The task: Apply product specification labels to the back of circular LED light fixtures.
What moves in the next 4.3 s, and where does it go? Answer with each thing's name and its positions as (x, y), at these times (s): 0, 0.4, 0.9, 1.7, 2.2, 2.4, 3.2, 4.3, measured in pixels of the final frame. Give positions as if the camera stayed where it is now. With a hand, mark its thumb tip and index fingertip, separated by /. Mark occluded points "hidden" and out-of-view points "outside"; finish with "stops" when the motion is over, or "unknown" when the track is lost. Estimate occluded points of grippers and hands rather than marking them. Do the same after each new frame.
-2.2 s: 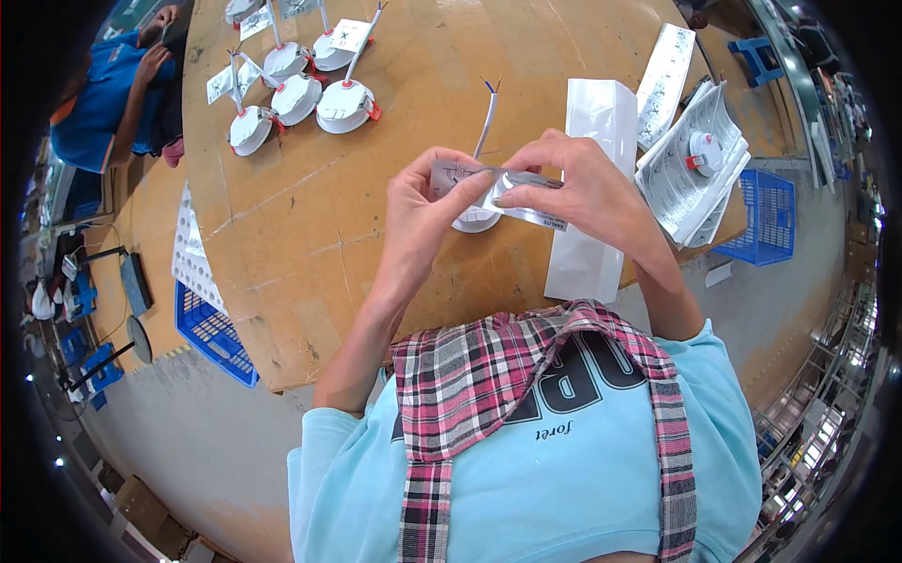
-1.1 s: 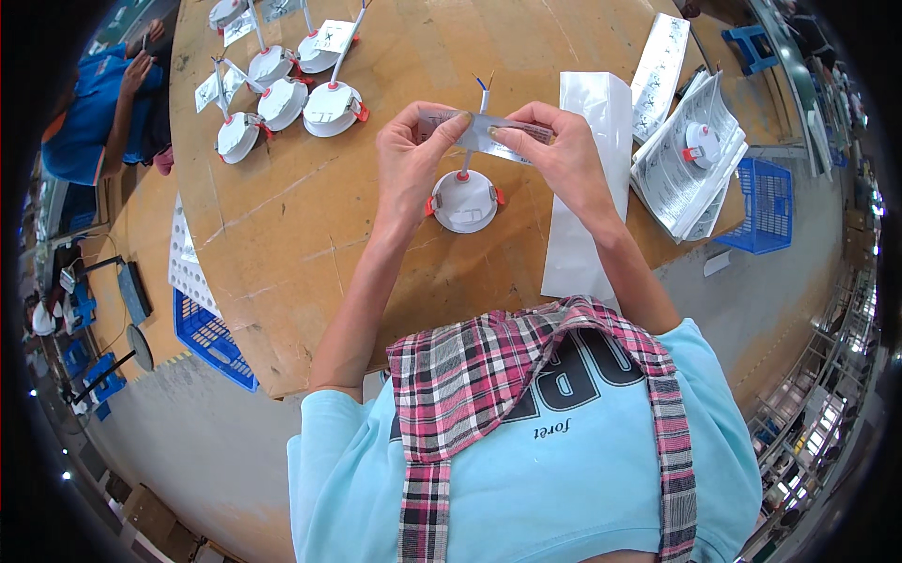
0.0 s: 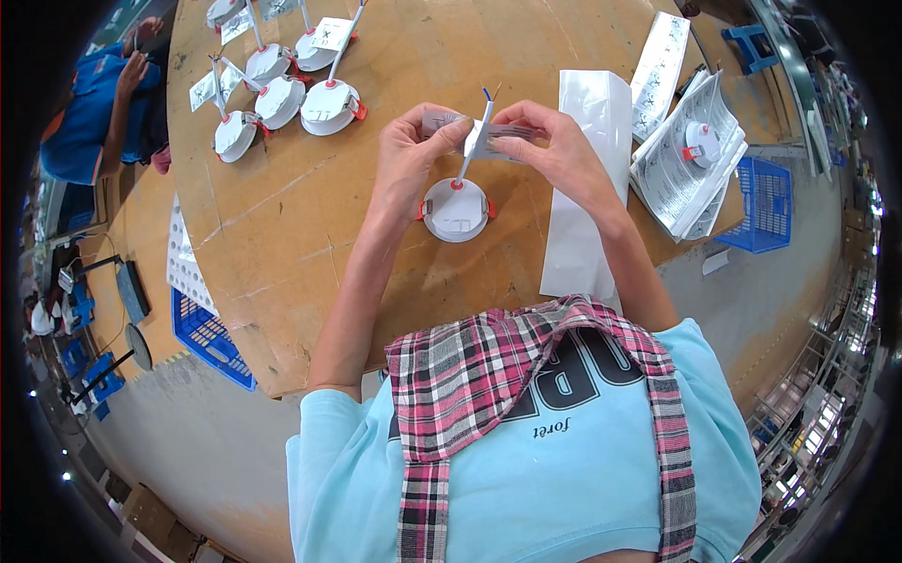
round white LED downlight with cable and red clips: (455, 210) (455, 207) (476, 211) (488, 219) (491, 207) (490, 203) (492, 198) (489, 187)
silver specification label: (478, 138) (484, 137) (490, 136) (486, 165) (493, 140) (494, 131) (499, 122) (509, 122)
left hand: (465, 125)/(466, 126) (440, 113)/(426, 95) (470, 192)/(461, 162) (508, 122)/(527, 136) (492, 124)/(498, 119) (482, 120)/(494, 114) (474, 114)/(489, 111) (492, 126)/(499, 122)
right hand: (495, 143)/(498, 131) (493, 130)/(508, 122) (503, 130)/(516, 126) (510, 162)/(521, 148) (518, 138)/(525, 129) (521, 126)/(524, 118) (526, 116)/(526, 109) (509, 137)/(533, 140)

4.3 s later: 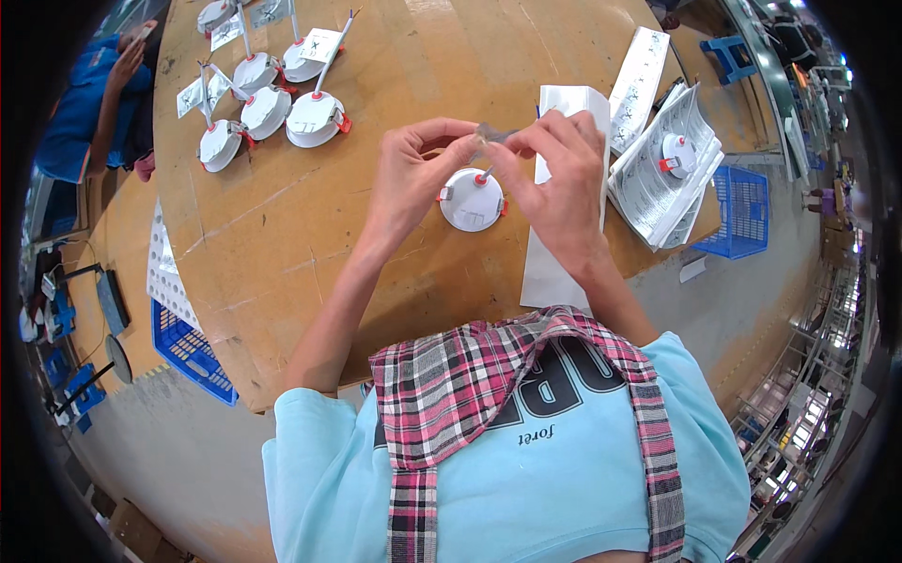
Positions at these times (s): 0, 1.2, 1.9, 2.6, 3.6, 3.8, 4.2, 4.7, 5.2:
round white LED downlight with cable and red clips: (472, 200) (497, 216) (481, 193) (448, 196) stops
silver specification label: (492, 137) (496, 146) (475, 155) (532, 198) (474, 160) (472, 147) (471, 136) stops
left hand: (476, 140)/(482, 136) (488, 125)/(498, 123) (466, 182)/(470, 159) (429, 182)/(400, 115) (450, 158)/(446, 156) (447, 133)/(446, 132) (447, 118)/(448, 117) stops
right hand: (492, 151)/(516, 154) (504, 172)/(505, 144) (495, 157)/(507, 145) (518, 196)/(518, 118) (508, 169)/(510, 147) (508, 159)/(512, 154) (502, 147)/(506, 146) (499, 140)/(506, 141) (497, 142)/(500, 139)

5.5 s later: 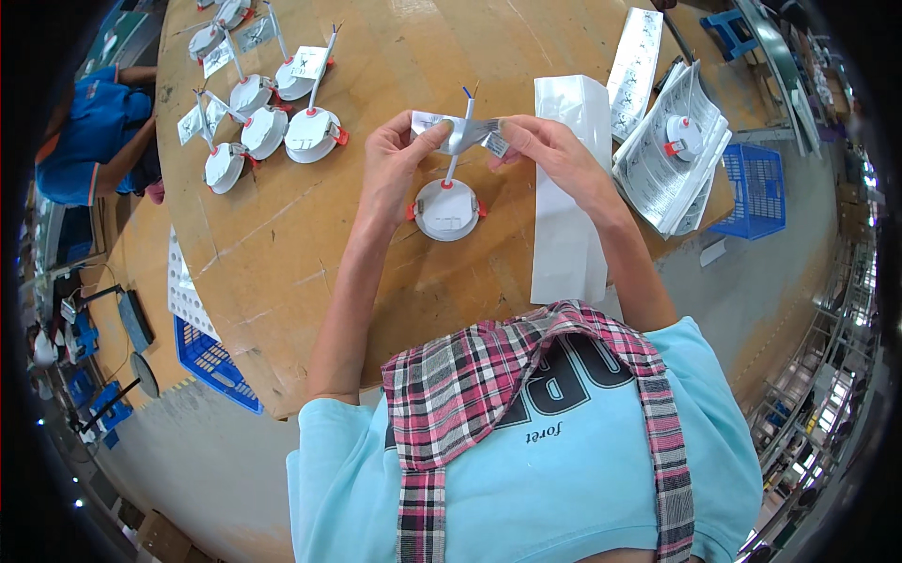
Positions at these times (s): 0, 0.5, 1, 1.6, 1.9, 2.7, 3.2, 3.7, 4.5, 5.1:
round white LED downlight with cable and red clips: (447, 210) (449, 217) (464, 226) (463, 230) (468, 219) (472, 200) (472, 199) (472, 188) (480, 174) (489, 206)
silver specification label: (459, 134) (470, 142) (479, 157) (485, 184) (491, 173) (486, 128) (486, 128) (481, 119) (498, 127) (499, 129)
left hand: (445, 125)/(448, 127) (429, 117)/(434, 114) (443, 194)/(434, 158) (511, 117)/(539, 144) (495, 130)/(515, 122) (463, 126)/(476, 119) (458, 123)/(470, 118) (457, 118)/(467, 112) (476, 133)/(477, 127) (479, 121)/(482, 115)
right hand: (499, 138)/(490, 135) (474, 146)/(488, 134) (493, 153)/(503, 140) (499, 183)/(500, 166) (505, 174)/(506, 158) (512, 126)/(513, 119) (513, 125)/(511, 122) (508, 121)/(506, 112) (509, 152)/(522, 157) (552, 165)/(546, 136)

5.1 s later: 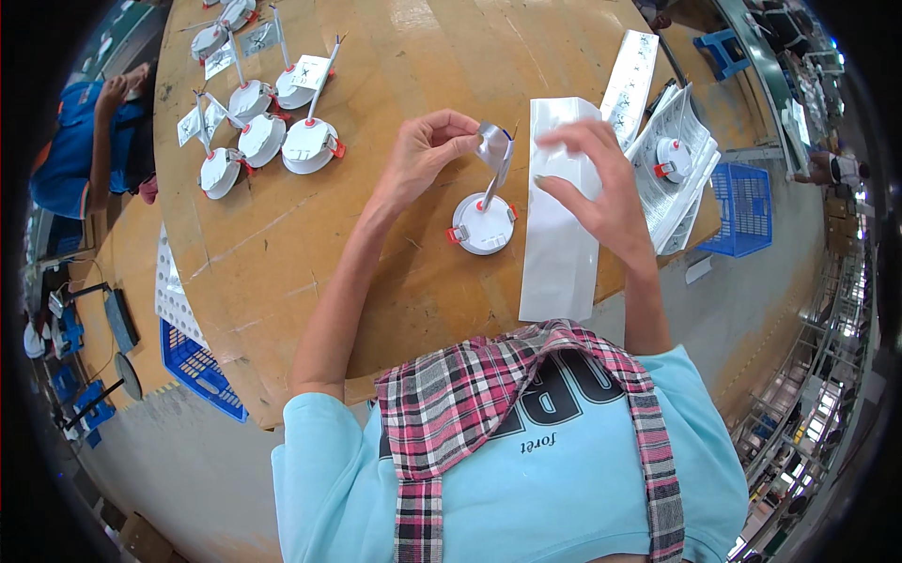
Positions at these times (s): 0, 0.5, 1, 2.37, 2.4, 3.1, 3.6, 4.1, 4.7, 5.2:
round white LED downlight with cable and red clips: (482, 224) (480, 181) (406, 228) (380, 259) stops
silver specification label: (495, 148) (516, 186) (468, 248) (390, 255) (402, 263) (437, 280) (398, 275) (366, 232) (368, 207) (361, 200)
left hand: (475, 139)/(478, 134) (410, 120)/(433, 105) (409, 200)/(411, 190) (382, 256)/(376, 255) (386, 264)/(379, 263) (435, 270)/(429, 261) (371, 262)/(366, 259) (340, 227)/(341, 233) (343, 210)/(343, 211) (336, 204)/(339, 200)
right hand: (546, 185)/(541, 157) (531, 177)/(545, 165) (472, 233)/(473, 221) (408, 203)/(395, 183) (412, 182)/(400, 165) (321, 244)/(346, 234) (378, 159)/(385, 178) (391, 187)/(386, 184) (378, 196)/(383, 184) (373, 181)/(378, 177)

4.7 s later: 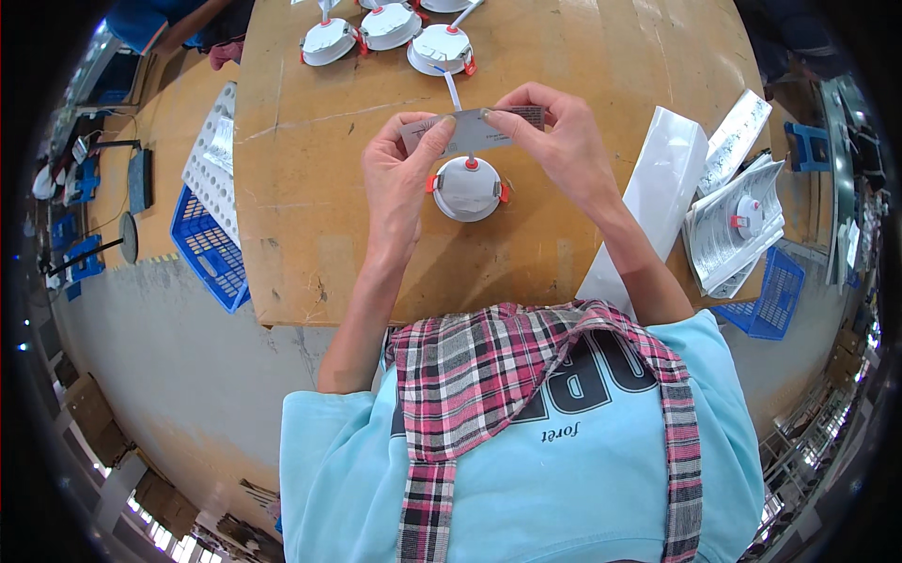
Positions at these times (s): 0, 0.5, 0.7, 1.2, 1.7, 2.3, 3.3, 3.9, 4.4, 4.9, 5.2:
silver specification label: (472, 129) (463, 122) (461, 119) (462, 116) (461, 112) (477, 117) (475, 135) (480, 126) (493, 108) (503, 102) (501, 102)
left hand: (447, 122)/(443, 125) (436, 115)/(438, 114) (435, 113)/(437, 111) (433, 111)/(437, 109) (434, 108)/(437, 106) (454, 103)/(465, 102) (503, 93)/(524, 104) (509, 97)/(523, 96) (482, 93)/(490, 94) (479, 85)/(493, 87) (476, 87)/(491, 87)
right hand: (491, 123)/(494, 116) (485, 109)/(486, 108) (484, 104)/(485, 104) (486, 103)/(489, 102) (484, 100)/(487, 101) (477, 107)/(493, 92) (492, 135)/(504, 117) (503, 127)/(515, 107) (515, 111)/(526, 105) (528, 99)/(532, 97) (527, 97)/(532, 95)

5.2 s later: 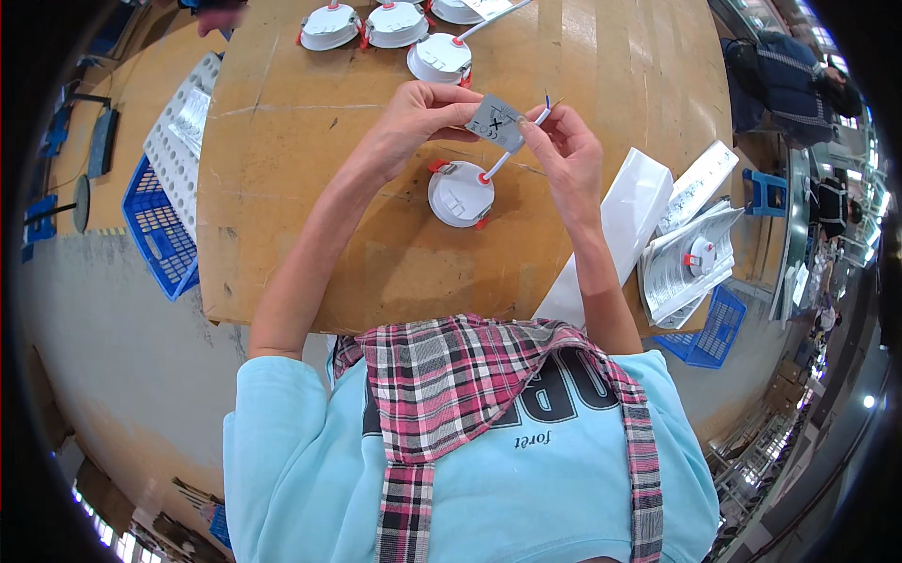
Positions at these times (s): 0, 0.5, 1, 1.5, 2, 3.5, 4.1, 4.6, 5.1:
round white LED downlight with cable and red clips: (461, 193) (461, 195) (464, 195) (467, 194) (469, 193) (463, 197) (473, 195) (477, 213) (482, 214)
silver specification label: (496, 124) (496, 125) (497, 124) (501, 124) (500, 126) (497, 127) (509, 126) (508, 140) (512, 146)
left hand: (477, 105)/(487, 107) (478, 107)/(491, 108) (478, 104)/(492, 107) (486, 111)/(485, 115) (481, 111)/(483, 119) (472, 109)/(479, 117) (446, 79)/(485, 99) (495, 130)/(494, 132) (496, 138)/(497, 141)
right hand: (524, 124)/(527, 123) (525, 126)/(526, 125) (524, 126)/(527, 126) (524, 127)/(527, 126) (529, 125)/(531, 118) (529, 127)/(528, 123) (522, 136)/(516, 131) (521, 149)/(517, 149) (538, 138)/(527, 147)

